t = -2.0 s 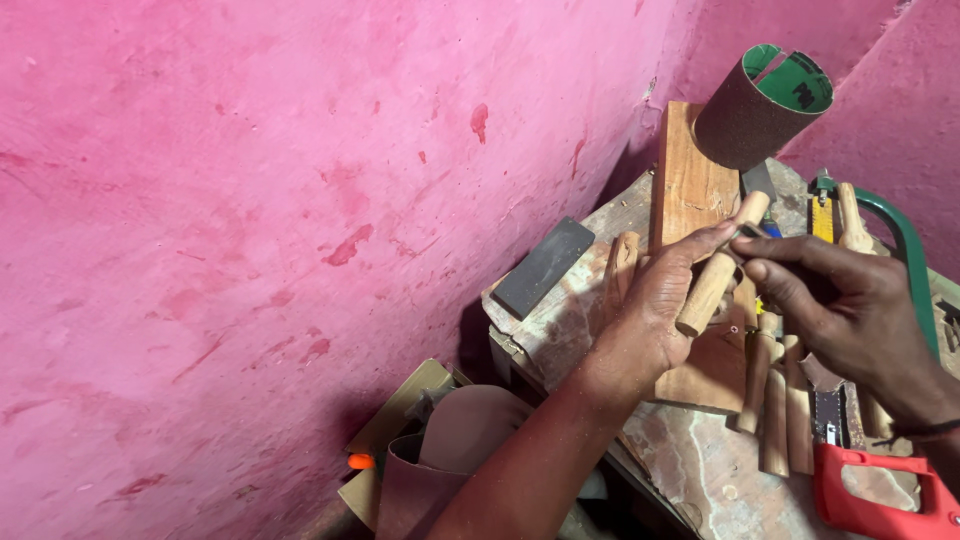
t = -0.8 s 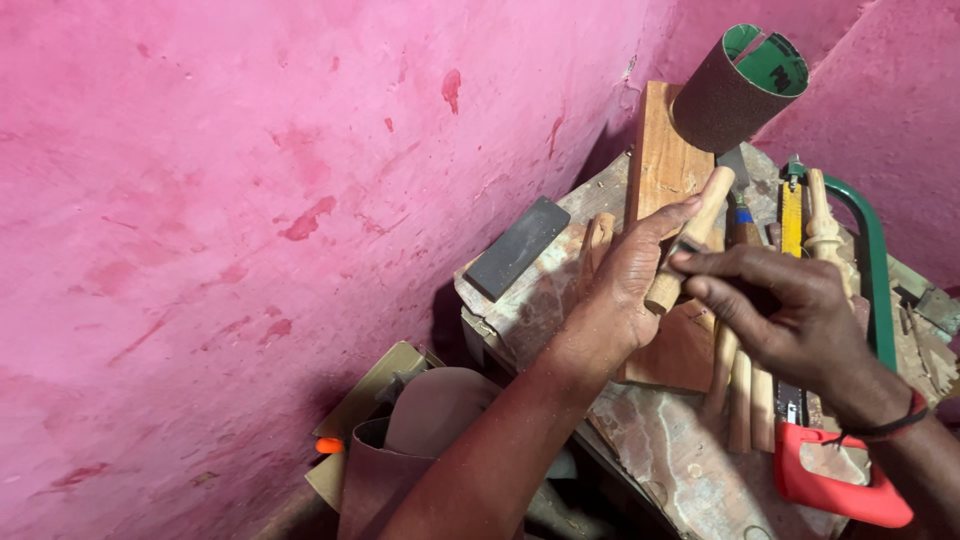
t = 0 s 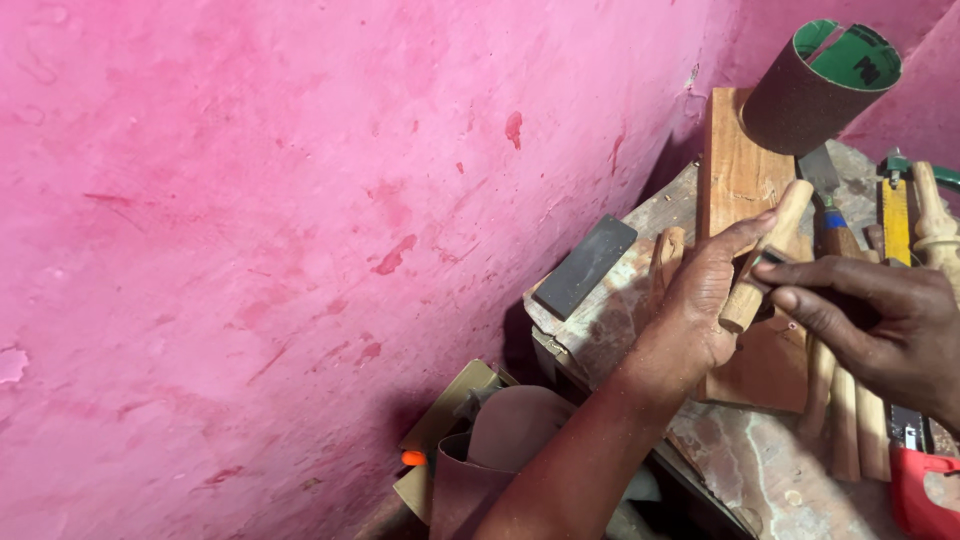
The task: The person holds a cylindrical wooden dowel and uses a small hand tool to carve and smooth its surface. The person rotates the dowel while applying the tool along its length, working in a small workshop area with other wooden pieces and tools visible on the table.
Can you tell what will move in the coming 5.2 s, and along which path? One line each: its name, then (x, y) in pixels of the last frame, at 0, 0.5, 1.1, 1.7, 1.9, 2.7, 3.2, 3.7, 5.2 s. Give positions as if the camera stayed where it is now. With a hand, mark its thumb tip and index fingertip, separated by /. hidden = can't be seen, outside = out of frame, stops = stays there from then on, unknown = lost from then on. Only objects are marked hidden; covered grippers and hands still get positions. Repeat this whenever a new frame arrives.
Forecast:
small folded sandpaper piece: (765, 266) (753, 274) (795, 232) (748, 292) (790, 236) (795, 235) (786, 255) (745, 292) (788, 246)
left hand: (757, 221)/(777, 238) (756, 217)/(778, 227) (769, 212)/(795, 222) (761, 210)/(783, 221) (773, 210)/(800, 225) (764, 217)/(790, 223) (759, 228)/(788, 239) (764, 215)/(796, 218) (767, 217)/(802, 226)
right hand: (786, 301)/(768, 277) (782, 311)/(764, 288) (796, 291)/(775, 272) (771, 331)/(748, 300) (804, 288)/(786, 259) (803, 286)/(786, 262) (806, 299)/(785, 275) (774, 321)/(754, 293) (779, 309)/(758, 286)

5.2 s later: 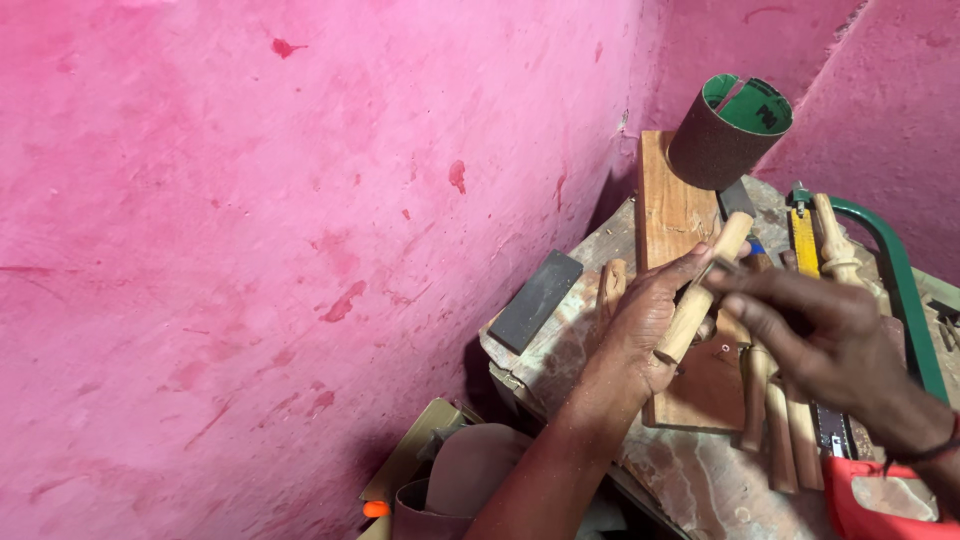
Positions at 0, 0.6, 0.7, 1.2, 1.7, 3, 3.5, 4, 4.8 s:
small folded sandpaper piece: (718, 272) (678, 313) (707, 270) (725, 262) (701, 294) (675, 332) (676, 325) (696, 285) (682, 294)
left hand: (697, 246)/(728, 253) (676, 246)/(708, 243) (684, 241)/(711, 251) (697, 235)/(731, 244) (686, 250)/(709, 255) (690, 242)/(709, 240) (680, 243)/(705, 247) (688, 250)/(720, 248) (676, 247)/(698, 247)
right hand: (716, 330)/(696, 310) (697, 345)/(679, 327) (728, 315)/(708, 297) (740, 307)/(722, 282) (721, 338)/(701, 313) (698, 356)/(675, 336) (701, 361)/(675, 336) (722, 326)/(700, 311) (704, 329)/(689, 312)

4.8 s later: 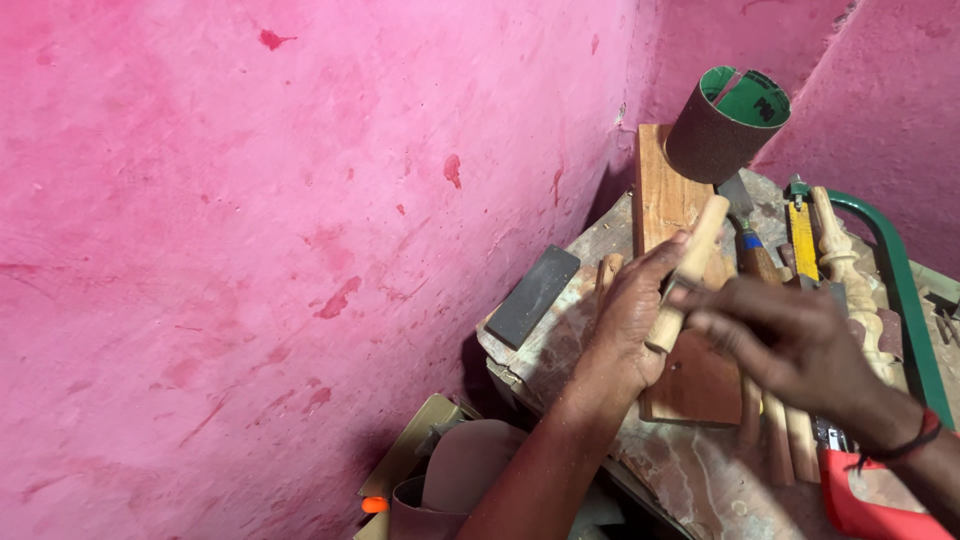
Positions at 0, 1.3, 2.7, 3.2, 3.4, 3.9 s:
pale wooden dowel: (689, 274) (699, 275) (703, 278) (702, 280) (694, 267) (714, 279)
small folded sandpaper piece: (679, 288) (696, 279) (718, 257) (704, 280) (665, 326) (722, 260)
left hand: (673, 241)/(695, 240) (685, 243)/(713, 250) (696, 236)/(718, 232) (692, 244)/(711, 237) (673, 236)/(693, 238) (706, 239)/(731, 247)
right hand: (702, 323)/(686, 306) (721, 321)/(701, 301) (733, 298)/(714, 277) (719, 315)/(698, 301) (690, 369)/(664, 338) (743, 297)/(727, 276)

